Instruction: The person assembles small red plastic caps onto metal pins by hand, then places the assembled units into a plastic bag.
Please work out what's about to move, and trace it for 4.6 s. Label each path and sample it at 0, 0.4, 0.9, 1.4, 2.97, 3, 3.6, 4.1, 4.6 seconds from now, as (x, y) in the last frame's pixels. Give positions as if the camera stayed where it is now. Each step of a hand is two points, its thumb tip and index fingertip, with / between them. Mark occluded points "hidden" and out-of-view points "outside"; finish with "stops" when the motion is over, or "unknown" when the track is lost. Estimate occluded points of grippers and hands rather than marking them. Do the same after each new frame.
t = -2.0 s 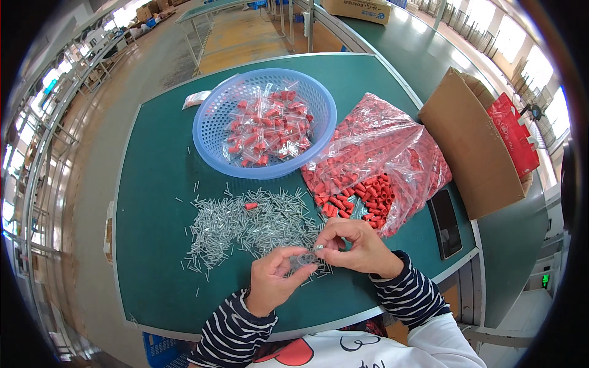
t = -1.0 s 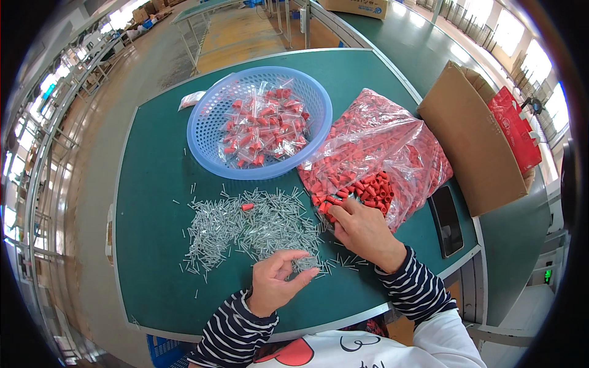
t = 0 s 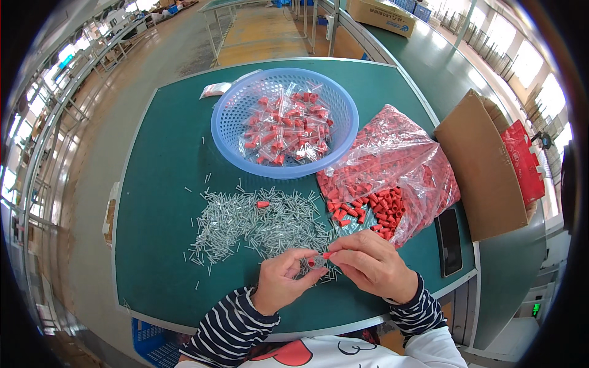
red plastic caps: (325, 256) (315, 265) hidden hidden hidden hidden hidden hidden hidden
left hand: (323, 272)/(315, 253) (327, 274)/(316, 257) (318, 265)/(303, 266) (311, 263)/(309, 257) (316, 268)/(318, 248) (316, 268)/(318, 249) (304, 259)/(306, 255) (291, 251)/(288, 252) (314, 267)/(313, 258)
right hand: (339, 269)/(334, 256) (342, 264)/(335, 247) (323, 268)/(315, 254) (323, 264)/(322, 258) (312, 278)/(315, 272) (315, 275)/(318, 270) (316, 265)/(311, 253) (320, 263)/(315, 262) (323, 263)/(321, 262)

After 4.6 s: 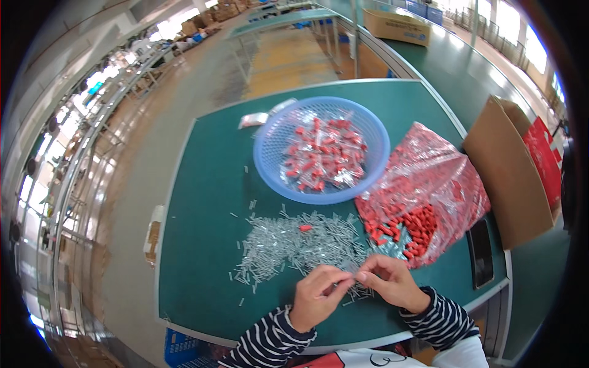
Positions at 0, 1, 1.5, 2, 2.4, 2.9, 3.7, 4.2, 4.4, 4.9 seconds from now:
small clear zip bag: (354, 279) (351, 282) (351, 283) (344, 279) (346, 281) (344, 282) (337, 276) stops
left hand: (350, 283)/(349, 275) (344, 282)/(340, 277) (346, 283)/(346, 277) (344, 285)/(334, 285) (343, 284)/(340, 285) (342, 282)/(339, 278) (335, 281)/(331, 280) (346, 291)/(345, 267) (348, 293)/(347, 270) (347, 287)/(343, 268)
right hand: (358, 279)/(357, 279) (353, 289)/(351, 278) (356, 278)/(356, 272) (357, 281)/(354, 276) (353, 283)/(355, 278) (351, 289)/(354, 284) (348, 291)/(341, 276) (357, 291)/(346, 284) (357, 292)/(346, 286) (359, 283)/(350, 273)

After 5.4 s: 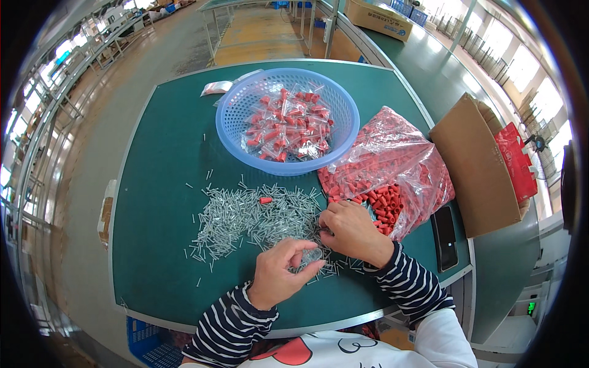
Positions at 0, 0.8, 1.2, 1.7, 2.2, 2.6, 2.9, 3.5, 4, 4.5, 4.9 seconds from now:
small silver metal pins: hidden (331, 234) (320, 256) hidden hidden hidden hidden hidden hidden hidden hidden
red plastic caps: hidden hidden hidden hidden hidden hidden (342, 221) (325, 237) (309, 251) (313, 255) (314, 256)
left hand: (319, 264)/(314, 246) (321, 264)/(314, 245) (321, 266)/(316, 248) (321, 262)/(314, 246) (320, 267)/(314, 252) (320, 265)/(313, 250) (320, 262)/(311, 246) (319, 261)/(313, 246) (320, 261)/(314, 246) (321, 263)/(314, 246) (320, 264)/(303, 261)
right hand: (326, 232)/(326, 224) (330, 240)/(328, 234) (324, 263)/(319, 254) (364, 205)/(363, 195) (349, 222)/(345, 214) (353, 215)/(348, 205) (344, 229)/(342, 217) (328, 262)/(318, 247) (331, 260)/(319, 244) (327, 255)/(322, 238) (321, 266)/(312, 253)

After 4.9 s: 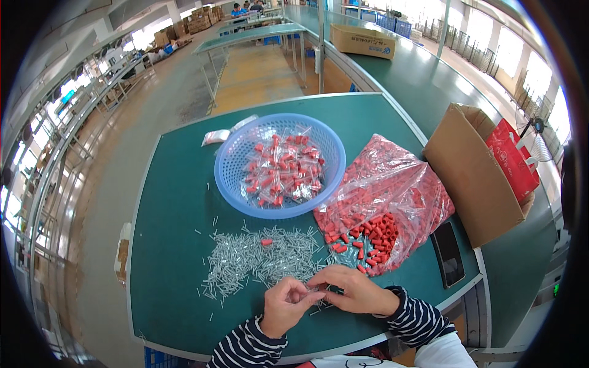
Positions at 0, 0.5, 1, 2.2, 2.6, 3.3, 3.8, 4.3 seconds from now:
small clear zip bag: (315, 289) (313, 283) (314, 284) (319, 275) (327, 273) (325, 282) (318, 281) (302, 285)
red plastic caps: (315, 287) (316, 288) (317, 290) hidden hidden hidden hidden (303, 291)
left hand: (321, 294)/(305, 292) (312, 290)/(306, 286) (305, 290)/(299, 277) (315, 279)/(315, 269) (320, 283)/(314, 274) (318, 287)/(314, 282) (315, 289)/(312, 284) (292, 285)/(283, 275)
right hand: (322, 296)/(312, 285) (319, 287)/(312, 271) (318, 293)/(312, 280) (326, 284)/(326, 269) (332, 271)/(333, 267) (325, 289)/(328, 278) (323, 281)/(321, 274) (311, 283)/(312, 280)

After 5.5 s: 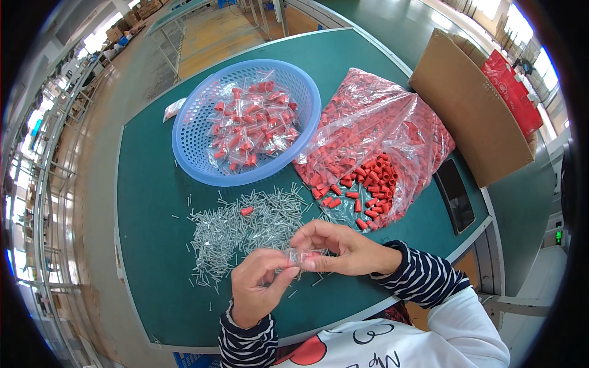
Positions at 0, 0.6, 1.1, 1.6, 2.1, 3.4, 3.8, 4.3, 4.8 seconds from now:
small clear zip bag: (302, 258) (296, 259) (293, 256) (284, 226) hidden hidden hidden hidden hidden
red plastic caps: (298, 259) hidden hidden (288, 231) hidden hidden hidden hidden hidden
left hand: (296, 271)/(289, 266) (291, 265)/(281, 258) (284, 260)/(280, 255) (280, 246)/(281, 237) (307, 265)/(299, 236) (295, 263)/(288, 264) (297, 262)/(288, 266) (298, 262)/(295, 256) (290, 256)/(287, 260)
right hand: (305, 257)/(295, 251) (304, 259)/(303, 253) (307, 250)/(306, 249) (296, 220)/(295, 215) (301, 276)/(297, 264) (310, 252)/(306, 245) (307, 262)/(304, 256) (309, 261)/(309, 257) (306, 262)/(306, 253)

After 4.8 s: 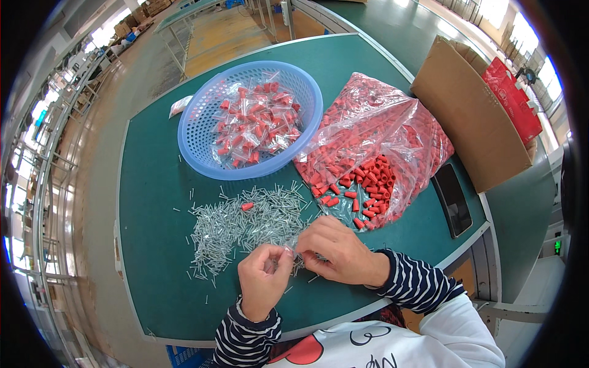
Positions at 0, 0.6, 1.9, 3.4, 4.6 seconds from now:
small clear zip bag: (292, 249) (294, 258) (289, 255) (302, 260) (309, 259)
left hand: (288, 252)/(285, 256) (288, 255)/(285, 254) (300, 259)/(290, 241) (315, 267)/(304, 245) (320, 269)/(310, 247)
right hand: (303, 258)/(304, 248) (302, 264)/(296, 254) (330, 234)/(329, 225) (311, 259)/(307, 252) (365, 205)/(358, 197)

